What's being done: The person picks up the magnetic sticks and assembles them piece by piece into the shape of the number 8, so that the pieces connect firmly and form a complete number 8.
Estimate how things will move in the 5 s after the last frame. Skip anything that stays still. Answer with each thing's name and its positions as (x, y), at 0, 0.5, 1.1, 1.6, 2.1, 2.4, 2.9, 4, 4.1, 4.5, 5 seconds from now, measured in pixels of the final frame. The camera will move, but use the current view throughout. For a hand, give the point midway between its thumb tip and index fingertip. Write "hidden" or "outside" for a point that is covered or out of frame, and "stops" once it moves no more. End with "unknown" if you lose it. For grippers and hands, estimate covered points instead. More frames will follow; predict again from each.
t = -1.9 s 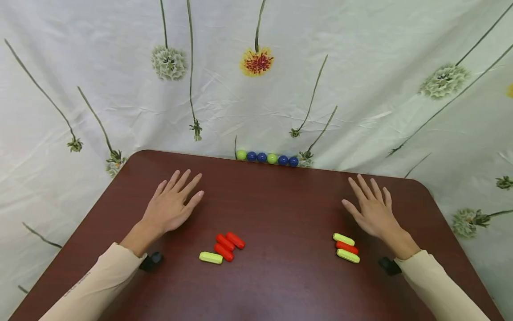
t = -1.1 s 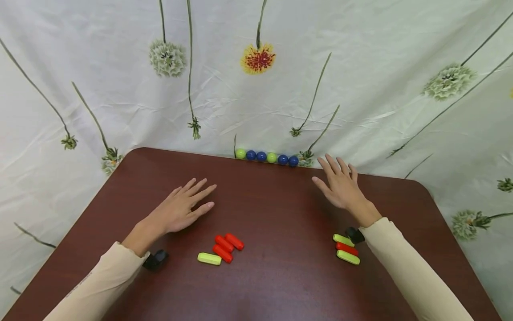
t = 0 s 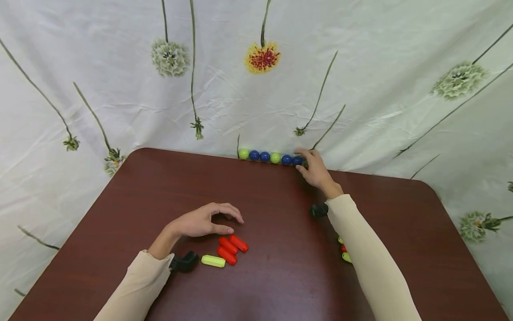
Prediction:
blue magnetic ball: (298, 161) (298, 162) (300, 163) (300, 163) (302, 164) (305, 170) (308, 182) (297, 221) (296, 222) stops
red magnetic stick: (239, 243) (239, 243) (239, 243) (239, 243) (240, 244) (241, 242) (241, 242) (242, 229) (243, 229) (246, 219) (257, 216)
left hand: (228, 229) (227, 232) (228, 234) (229, 237) (230, 238) (230, 237) (229, 238) (231, 227) (231, 226) (234, 218) (244, 215)
right hand: (285, 159) (285, 160) (286, 163) (286, 163) (289, 165) (290, 169) (293, 182) (282, 221) (281, 222) (278, 224) (278, 224)

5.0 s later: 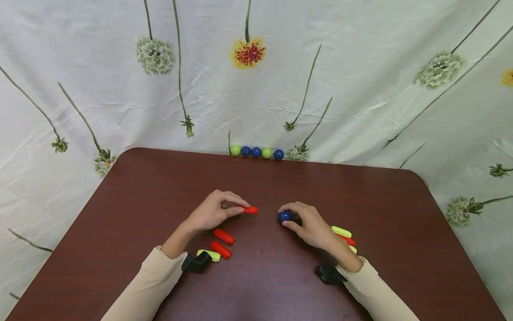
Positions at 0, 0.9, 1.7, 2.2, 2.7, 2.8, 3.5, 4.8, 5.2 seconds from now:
red magnetic stick: (249, 210) (263, 214) (269, 216) stops
left hand: (236, 209) (252, 214) (257, 215) (255, 213) (243, 199) (241, 196) (226, 158) (227, 149) (228, 148)

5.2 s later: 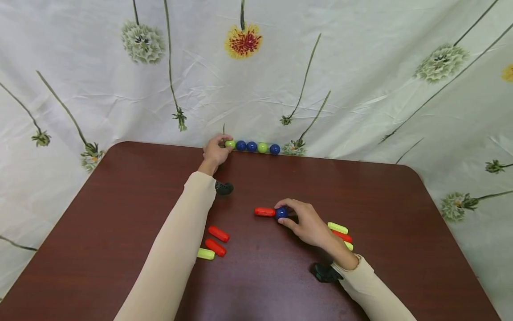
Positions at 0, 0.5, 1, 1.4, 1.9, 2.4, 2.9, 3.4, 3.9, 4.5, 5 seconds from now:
lime green magnetic ball: (230, 144) (229, 144) (229, 145) (230, 146) (229, 156) (235, 175) (247, 198) (247, 208) (249, 212) stops
left hand: (223, 143) (222, 143) (222, 143) (221, 145) (221, 154) (227, 174) (238, 196) (238, 207) (239, 210) stops

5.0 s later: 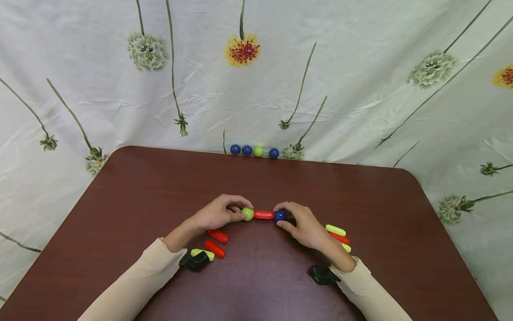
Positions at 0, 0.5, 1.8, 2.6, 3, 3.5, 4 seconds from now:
yellow magnetic stick: (336, 230) (336, 230) (334, 229) (334, 223) (332, 224) (317, 225) (302, 229)
right hand: (265, 217) (268, 213) (320, 227) (320, 220) (314, 221) (301, 221) (286, 225)

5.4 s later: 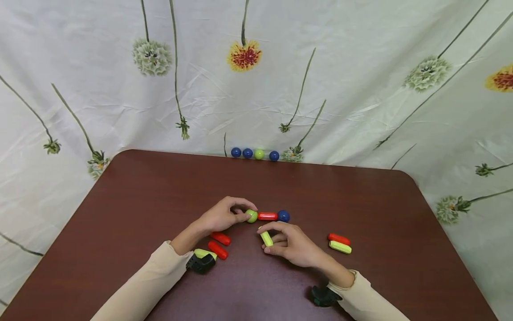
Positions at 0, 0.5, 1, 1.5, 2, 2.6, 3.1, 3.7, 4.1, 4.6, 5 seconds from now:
yellow magnetic stick: (267, 239) (257, 238) (253, 234) stops
right hand: (251, 242) (242, 241) (238, 237) (237, 237) (238, 235) (253, 234) (295, 224) (315, 230) (320, 237) stops

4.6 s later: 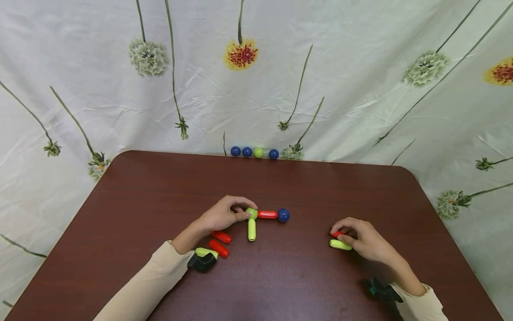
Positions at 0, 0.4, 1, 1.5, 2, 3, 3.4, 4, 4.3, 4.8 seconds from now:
red magnetic stick: (338, 235) (338, 232) (342, 230) (341, 227) (336, 225) (316, 225) (309, 227) (293, 231) (288, 234) (285, 236)
right hand: (324, 236) (323, 233) (327, 230) (326, 227) (320, 224) (300, 225) (292, 227) (277, 233) (273, 235) (269, 237)

